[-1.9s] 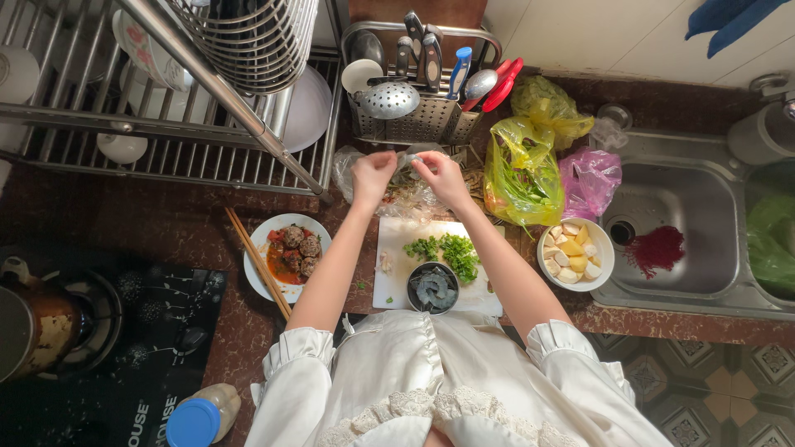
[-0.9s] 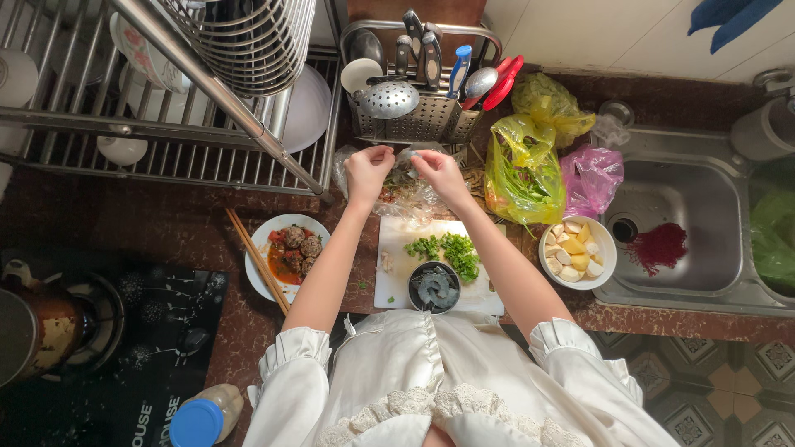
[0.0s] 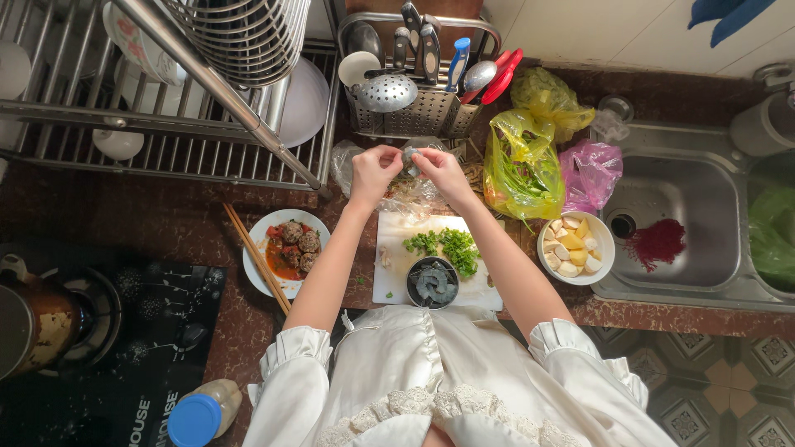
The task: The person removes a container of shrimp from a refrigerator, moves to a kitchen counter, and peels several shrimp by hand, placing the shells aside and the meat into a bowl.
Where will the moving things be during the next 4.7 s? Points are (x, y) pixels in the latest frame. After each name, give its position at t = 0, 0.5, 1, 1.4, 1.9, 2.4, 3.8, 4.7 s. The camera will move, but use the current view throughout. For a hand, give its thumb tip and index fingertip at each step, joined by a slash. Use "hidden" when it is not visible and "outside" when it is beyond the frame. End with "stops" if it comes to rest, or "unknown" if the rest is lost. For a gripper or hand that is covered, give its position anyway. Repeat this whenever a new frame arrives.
single raw grey shrimp: (409, 156) (411, 154) (407, 160) (406, 162) (413, 152) (417, 152) (427, 155) (410, 155)
left hand: (400, 155)/(399, 151) (409, 159)/(406, 152) (401, 149)/(399, 151) (390, 146)/(389, 147) (395, 156)/(398, 146) (409, 153)/(411, 150) (383, 149)/(381, 148) (404, 152)/(407, 146)
right hand: (414, 156)/(406, 155) (416, 161)/(413, 153) (412, 165)/(414, 156) (417, 167)/(417, 158) (423, 158)/(421, 152) (420, 157)/(419, 150) (434, 162)/(433, 159) (415, 160)/(414, 154)

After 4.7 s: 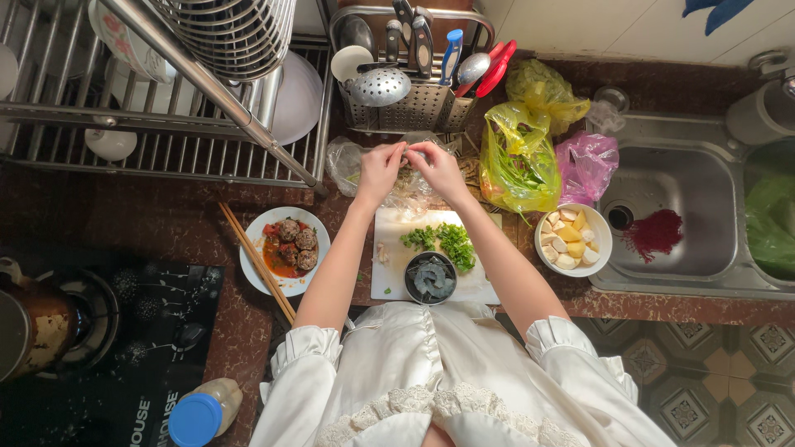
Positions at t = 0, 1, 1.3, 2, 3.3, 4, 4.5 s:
single raw grey shrimp: (406, 151) (419, 149) (425, 162) (431, 164) (430, 261) hidden hidden
handful of peeled blue-grey shrimp: (430, 279) (430, 279) (430, 279) (430, 279) (430, 279) (430, 279) (447, 267)
left hand: (400, 148)/(404, 142) (378, 153)/(372, 150) (389, 166)/(378, 164) (422, 158)/(421, 148) (390, 175)/(387, 158) (438, 264)/(437, 242) (436, 271)/(433, 256)
right hand: (412, 156)/(410, 150) (425, 149)/(418, 157) (430, 149)/(420, 159) (444, 146)/(430, 151) (431, 267)/(431, 255) (461, 266)/(458, 258) (457, 276)/(462, 261)

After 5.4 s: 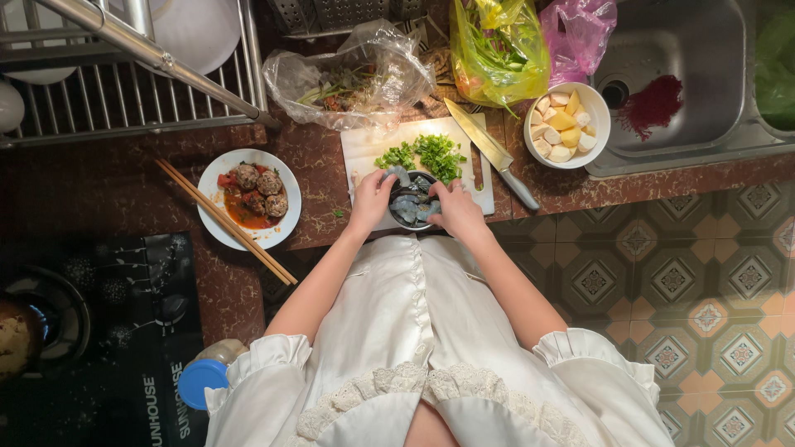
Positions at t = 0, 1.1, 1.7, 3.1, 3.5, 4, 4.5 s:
handful of peeled blue-grey shrimp: (407, 199) (408, 186) (401, 180) (401, 192) (406, 191) (400, 180) (404, 177)
left hand: (393, 178)/(391, 175) (378, 180)/(381, 175) (395, 191)/(384, 168) (414, 221)/(403, 204) (412, 214)/(401, 205) (393, 192)/(385, 181) (388, 194)/(391, 182)
right hand: (429, 220)/(434, 195) (437, 180)/(436, 172) (408, 183)/(404, 171) (422, 196)/(417, 182) (426, 203)/(424, 189) (418, 185)/(425, 178) (421, 177)/(406, 157)

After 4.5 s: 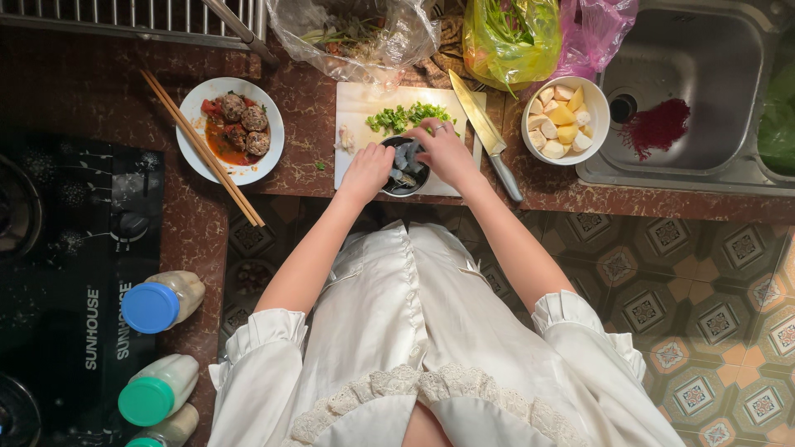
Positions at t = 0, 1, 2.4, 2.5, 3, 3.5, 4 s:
handful of peeled blue-grey shrimp: (402, 156) (360, 155) (354, 147) (347, 149) (346, 155) (346, 156) (346, 163)
left hand: (382, 170)/(388, 158) (365, 158)/(364, 143) (323, 142)/(340, 124) (317, 146)/(331, 127) (318, 153)/(331, 134) (318, 155)/(331, 137) (317, 161)/(330, 143)
right hand: (419, 159)/(408, 136) (425, 178)/(421, 165) (437, 161)/(436, 144) (427, 171)/(428, 154) (403, 169)/(418, 149) (418, 154)/(430, 145) (413, 175)/(426, 159)

